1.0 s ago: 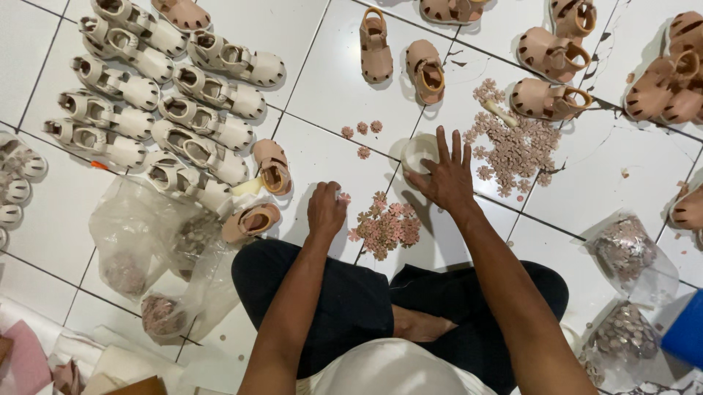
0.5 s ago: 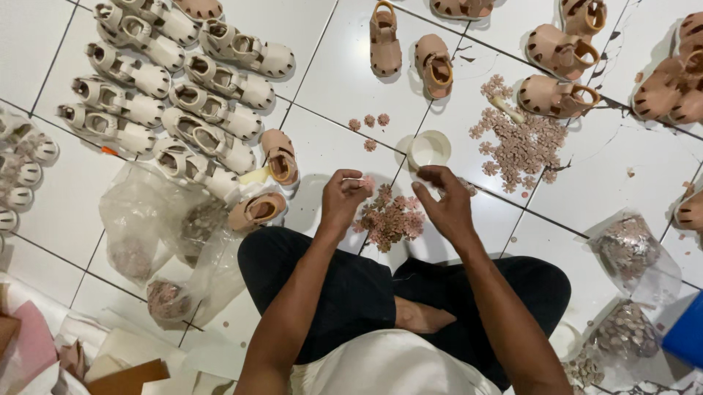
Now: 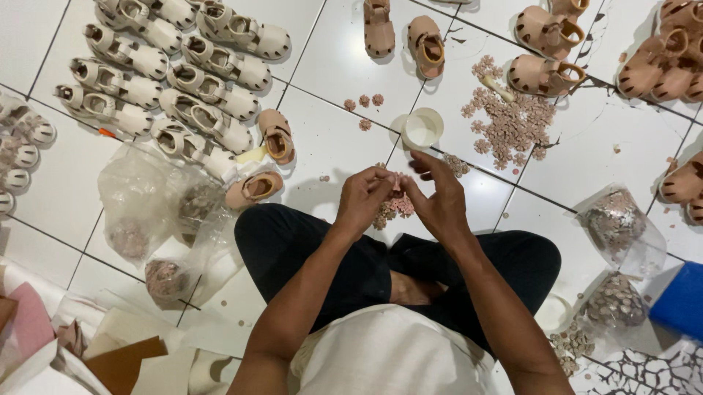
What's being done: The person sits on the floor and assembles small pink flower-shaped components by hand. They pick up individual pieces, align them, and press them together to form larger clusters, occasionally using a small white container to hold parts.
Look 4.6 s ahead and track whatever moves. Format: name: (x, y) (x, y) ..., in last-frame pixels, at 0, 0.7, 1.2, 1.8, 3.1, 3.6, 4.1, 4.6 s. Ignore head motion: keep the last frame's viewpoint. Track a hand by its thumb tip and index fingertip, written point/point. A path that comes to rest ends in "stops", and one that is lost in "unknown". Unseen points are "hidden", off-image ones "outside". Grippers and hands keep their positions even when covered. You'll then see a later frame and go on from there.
small pink flower piece: (397, 179) (403, 176) (405, 176) (405, 178) (383, 183) (392, 183) (412, 184) (413, 185)
tiny beige flower center: hidden hidden hidden hidden hidden (463, 174) (421, 183) (418, 185)
left hand: (393, 177)/(400, 179) (395, 173)/(406, 179) (397, 175)/(406, 179) (396, 177)/(404, 181) (374, 178)/(381, 189) (382, 179)/(390, 189) (404, 178)/(415, 183) (405, 180)/(414, 192)
right hand: (407, 181)/(415, 155) (401, 191)/(404, 180) (401, 192)/(404, 182) (401, 193)/(405, 178) (456, 172)/(468, 154) (464, 170)/(478, 159) (429, 187)/(446, 164) (421, 194)/(442, 169)

